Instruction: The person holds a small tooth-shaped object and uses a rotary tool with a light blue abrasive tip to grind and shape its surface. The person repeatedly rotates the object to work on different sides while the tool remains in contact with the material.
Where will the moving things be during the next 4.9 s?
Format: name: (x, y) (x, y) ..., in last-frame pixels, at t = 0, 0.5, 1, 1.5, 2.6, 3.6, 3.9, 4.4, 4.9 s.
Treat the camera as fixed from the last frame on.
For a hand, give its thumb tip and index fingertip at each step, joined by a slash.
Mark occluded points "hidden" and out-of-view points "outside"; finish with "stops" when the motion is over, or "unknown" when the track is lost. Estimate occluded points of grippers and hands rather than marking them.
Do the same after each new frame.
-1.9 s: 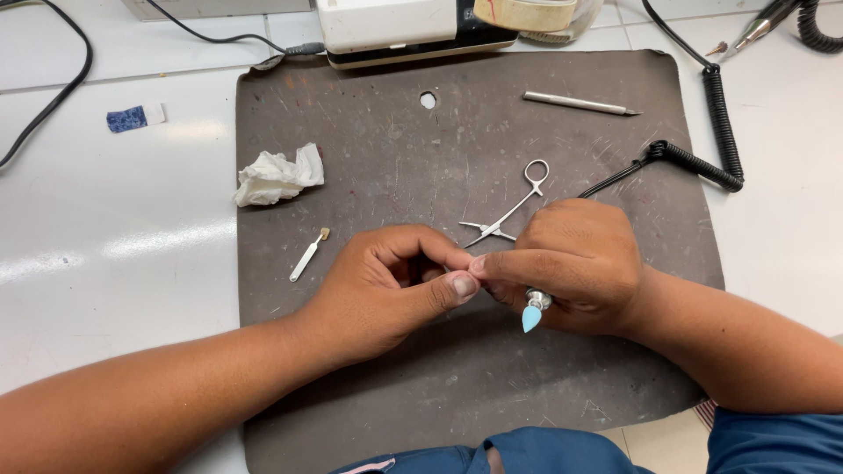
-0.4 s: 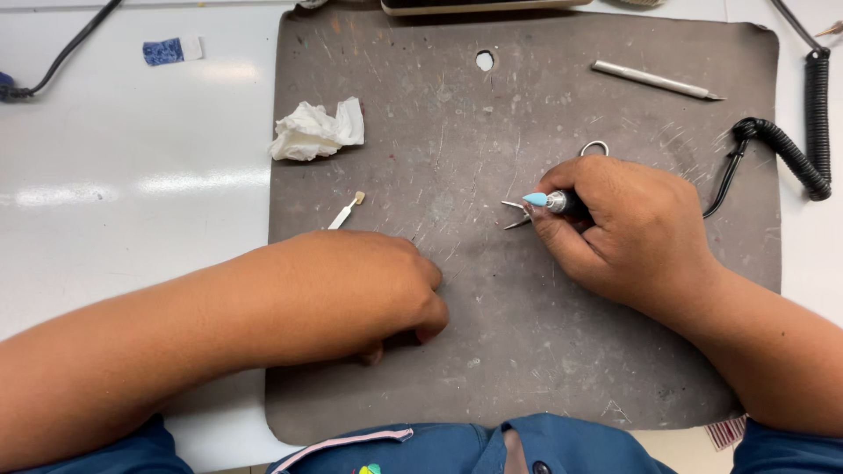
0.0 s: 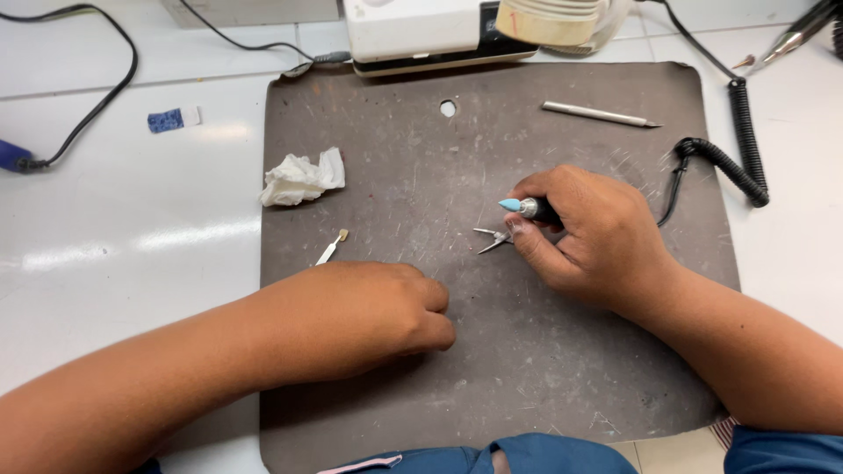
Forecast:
rotary tool with light blue tip: (540, 209) (519, 280) (530, 301) (541, 270) (521, 290) (518, 284) stops
small beige tooth-shaped piece: hidden hidden hidden (480, 282) (476, 308) stops
left hand: (405, 350)/(410, 347) (451, 244)/(449, 201) (473, 268)/(480, 255) (468, 294)/(476, 276) (473, 314)/(466, 296) (464, 306)/(455, 294) stops
right hand: (513, 220)/(519, 201) (485, 271)/(477, 240) (488, 263)/(492, 253) (484, 305)/(555, 264) (468, 320)/(548, 278) (464, 314)/(547, 276) (464, 315)/(547, 277) stops

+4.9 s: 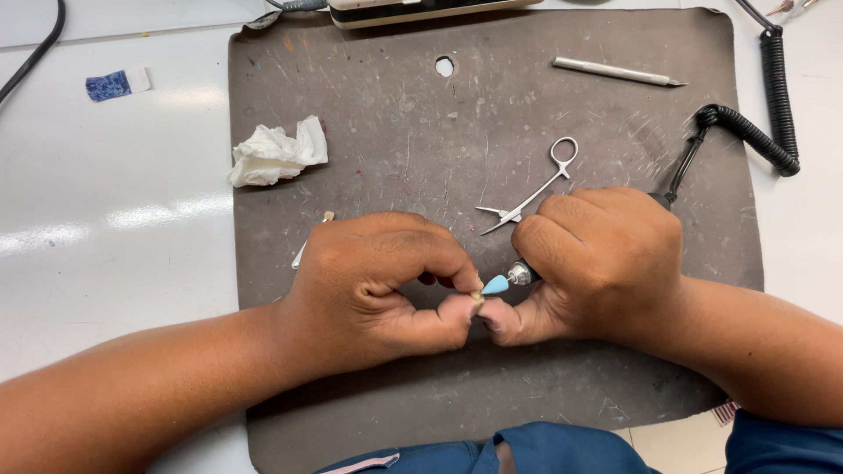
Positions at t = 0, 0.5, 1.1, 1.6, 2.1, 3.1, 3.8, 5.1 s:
rotary tool with light blue tip: (526, 271) (525, 271) (524, 269) (548, 270) (552, 278) (569, 295) (536, 261) (517, 265)
small beige tooth-shaped piece: (476, 299) (475, 298) (474, 295) (484, 288) (483, 285) (489, 271) (478, 280) (473, 287)
left hand: (470, 304)/(465, 288) (469, 303)/(461, 288) (465, 300)/(461, 284) (472, 304)/(473, 283) (474, 301)/(468, 280) (479, 286)/(480, 263) (474, 296)/(465, 276) (471, 303)/(456, 288)
right hand: (468, 317)/(554, 263) (465, 316)/(557, 265) (465, 314)/(548, 257) (478, 309)/(560, 261) (477, 299)/(545, 267) (504, 275)/(508, 262) (478, 306)/(543, 255) (462, 306)/(548, 257)

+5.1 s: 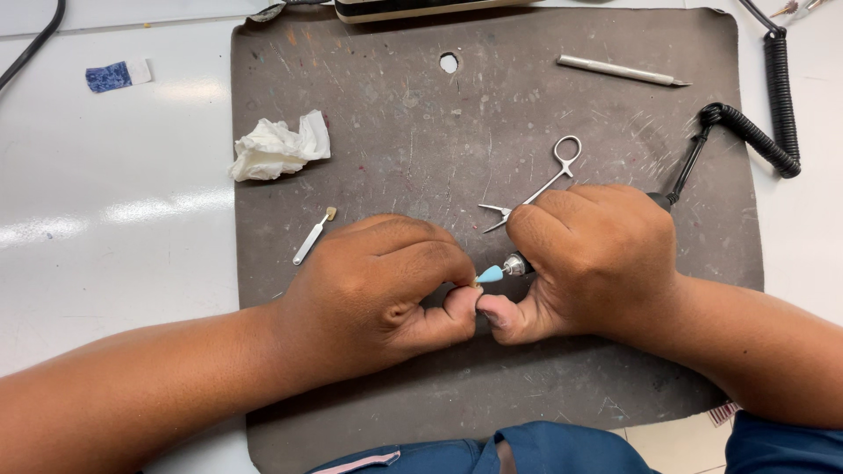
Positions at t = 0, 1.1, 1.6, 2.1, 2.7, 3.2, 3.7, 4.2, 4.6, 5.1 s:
rotary tool with light blue tip: (520, 263) (516, 260) (535, 248) (529, 206) (565, 300) (627, 198) (547, 201) (524, 236) (528, 252) (527, 264)
small beige tooth-shaped piece: (476, 284) hidden (471, 275) hidden hidden hidden (451, 225) (465, 251) (481, 271) (488, 286)
left hand: (473, 301)/(459, 285) (466, 290)/(459, 271) (458, 289)/(449, 277) (452, 256)/(453, 244) (516, 336)/(482, 314) (489, 250)/(473, 233) (453, 238)/(442, 227) (466, 266)/(451, 256) (478, 285)/(465, 276) (487, 300)/(474, 288)
right hand: (464, 304)/(551, 256) (458, 295)/(550, 254) (474, 289)/(561, 240) (469, 225)/(536, 204) (444, 300)/(534, 268) (583, 176)/(589, 161) (501, 258)/(535, 202) (470, 285)/(536, 234) (475, 310)/(537, 244) (479, 321)/(546, 260)

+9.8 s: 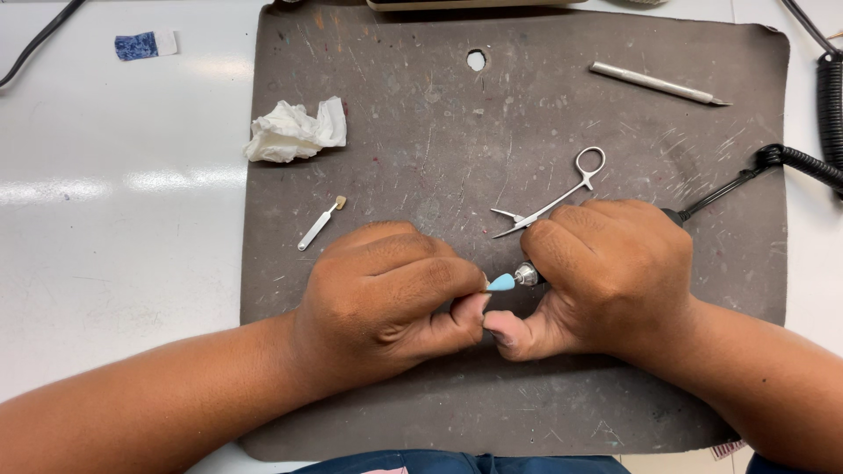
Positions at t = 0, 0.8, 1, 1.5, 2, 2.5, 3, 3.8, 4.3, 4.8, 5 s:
rotary tool with light blue tip: (531, 273) (568, 335) (566, 346) (574, 336) (556, 352) (570, 324) (587, 322) (581, 342) (583, 325) (560, 279) (555, 278)
small beige tooth-shaped piece: (486, 286) (490, 295) (492, 295) (496, 294) (492, 292) (502, 288) (512, 284) (506, 284) (502, 284) (505, 299) (506, 304)
left hand: (483, 303)/(471, 290) (481, 304)/(485, 292) (482, 306)/(489, 297) (484, 306)/(495, 294) (485, 304)/(488, 295) (489, 288)/(500, 278) (495, 301)/(503, 284) (497, 307)/(500, 293) (491, 300)/(495, 283) (492, 309)/(495, 291) (496, 315)/(495, 297)
right hand: (473, 317)/(561, 273) (499, 305)/(499, 276) (511, 318)/(499, 288) (498, 311)/(518, 290) (507, 311)/(509, 296) (505, 286)/(506, 271) (508, 302)/(529, 278) (515, 307)/(514, 288) (512, 299)/(535, 282) (496, 320)/(562, 269) (495, 324)/(564, 272)

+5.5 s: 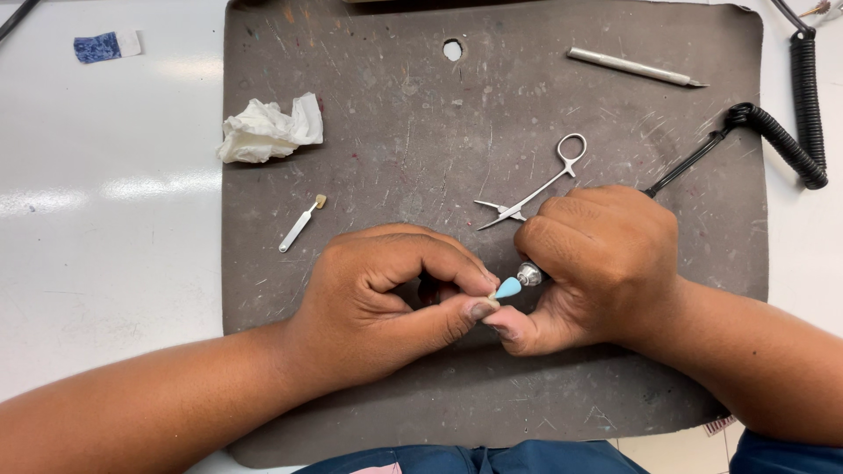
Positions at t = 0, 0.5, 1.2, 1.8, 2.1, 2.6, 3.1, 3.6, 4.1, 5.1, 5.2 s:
rotary tool with light blue tip: (532, 271) (531, 277) (532, 275) (530, 271) (530, 275) (540, 272) (537, 267) (535, 269) (535, 266) (531, 195) (560, 201)
small beige tooth-shaped piece: (493, 299) (492, 302) (493, 302) (490, 297) (490, 299) (491, 290) (494, 288) (493, 289) (492, 287) (466, 274) (466, 274)
left hand: (482, 310)/(480, 293) (480, 312)/(482, 294) (482, 314)/(480, 296) (481, 306)/(479, 289) (481, 309)/(480, 292) (480, 305)/(479, 283) (478, 300)/(484, 284) (478, 300)/(484, 284) (476, 298)/(482, 286) (436, 220)/(441, 174) (446, 236)/(453, 188)
right hand: (478, 318)/(550, 266) (476, 319)/(545, 267) (477, 320)/(549, 267) (474, 314)/(549, 266) (473, 314)/(548, 266) (478, 315)/(549, 266) (478, 312)/(550, 263) (476, 310)/(551, 261) (474, 308)/(551, 260) (480, 223)/(532, 192) (508, 213)/(547, 195)

